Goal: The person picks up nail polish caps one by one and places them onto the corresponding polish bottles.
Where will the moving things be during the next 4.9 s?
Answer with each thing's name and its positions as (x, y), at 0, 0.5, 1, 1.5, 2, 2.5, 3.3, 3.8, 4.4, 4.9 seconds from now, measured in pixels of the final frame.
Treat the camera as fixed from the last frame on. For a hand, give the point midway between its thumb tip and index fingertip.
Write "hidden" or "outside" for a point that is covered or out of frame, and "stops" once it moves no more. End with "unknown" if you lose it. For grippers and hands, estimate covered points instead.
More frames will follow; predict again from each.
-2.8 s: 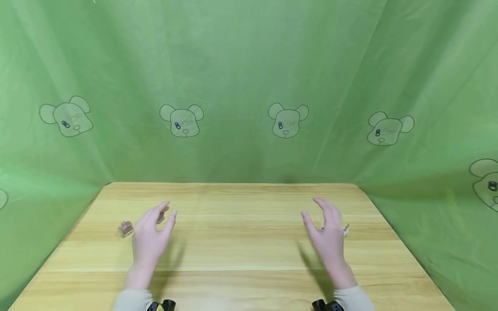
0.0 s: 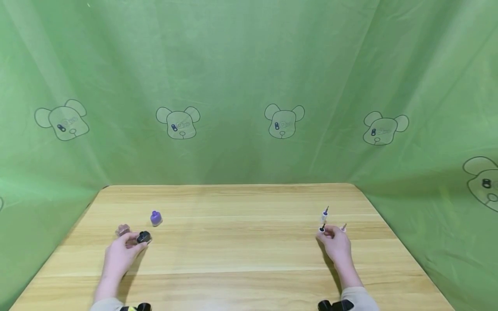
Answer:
black nail polish bottle: (144, 237) (146, 234) (153, 231) (167, 227) (185, 220) (206, 217) (233, 214) (245, 217) (252, 222) (256, 224)
white cap with black brush: (321, 232) (321, 231) (319, 229) (315, 226) (306, 219) (295, 215) (286, 212) (282, 211) (278, 214) (276, 216)
left hand: (157, 237) (159, 235) (165, 230) (179, 225) (198, 219) (219, 216) (245, 214) (256, 217) (264, 222) (267, 224)
right hand: (332, 230) (332, 230) (330, 228) (325, 224) (317, 217) (306, 213) (296, 209) (290, 209) (285, 211) (284, 215)

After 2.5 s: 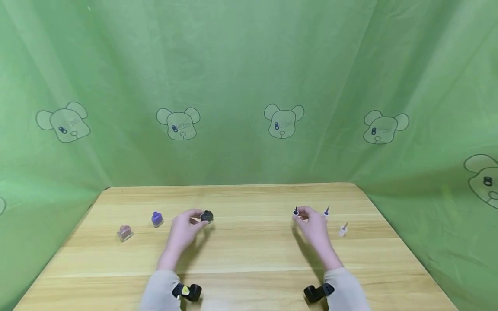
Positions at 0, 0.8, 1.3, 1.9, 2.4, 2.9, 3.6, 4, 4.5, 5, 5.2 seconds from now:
black nail polish bottle: (207, 217) (233, 215) (245, 217) (253, 222) (256, 224) (258, 226) (261, 229) stops
white cap with black brush: (296, 214) (286, 212) (283, 211) (278, 213) (276, 216) (274, 218) (273, 222) (271, 225) (270, 223) (266, 217) (266, 218)
left hand: (219, 216) (246, 215) (257, 217) (264, 222) (268, 224) (270, 225) (273, 228) stops
right hand: (307, 212) (296, 208) (291, 208) (286, 211) (285, 215) (283, 218) (282, 221) (281, 224) (280, 220) (278, 211) (277, 214)

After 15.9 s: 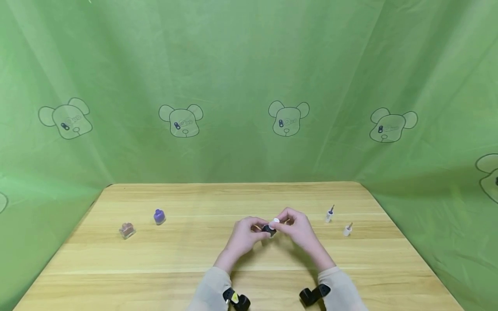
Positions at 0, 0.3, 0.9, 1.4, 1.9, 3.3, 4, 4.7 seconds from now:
black nail polish bottle: (269, 230) (269, 230) (267, 229) (268, 229) (269, 229) (272, 202) stops
white cap with black brush: (275, 222) (274, 222) (272, 222) (274, 222) (275, 221) (274, 195) stops
left hand: (282, 228) (281, 228) (280, 226) (281, 227) (282, 227) (283, 200) stops
right hand: (286, 221) (285, 219) (283, 217) (285, 219) (285, 219) (339, 205) (372, 209) (361, 220)

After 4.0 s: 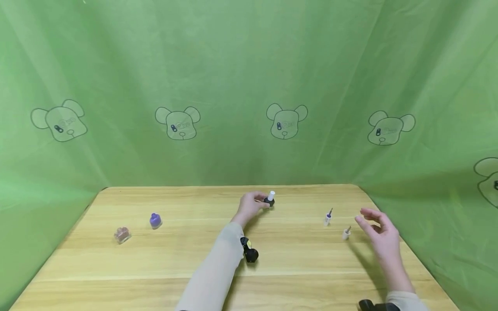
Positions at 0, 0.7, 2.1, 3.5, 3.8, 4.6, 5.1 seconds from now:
white cap with pink brush: (346, 234) (346, 234) (347, 234) (341, 231) (338, 231) (318, 228) (309, 228)
left hand: (281, 200) (281, 202) (271, 196) (223, 208) (204, 207) (153, 206) (135, 216)
right hand: (370, 212) (359, 223) (354, 230) (349, 227) (345, 227) (326, 224) (317, 225)

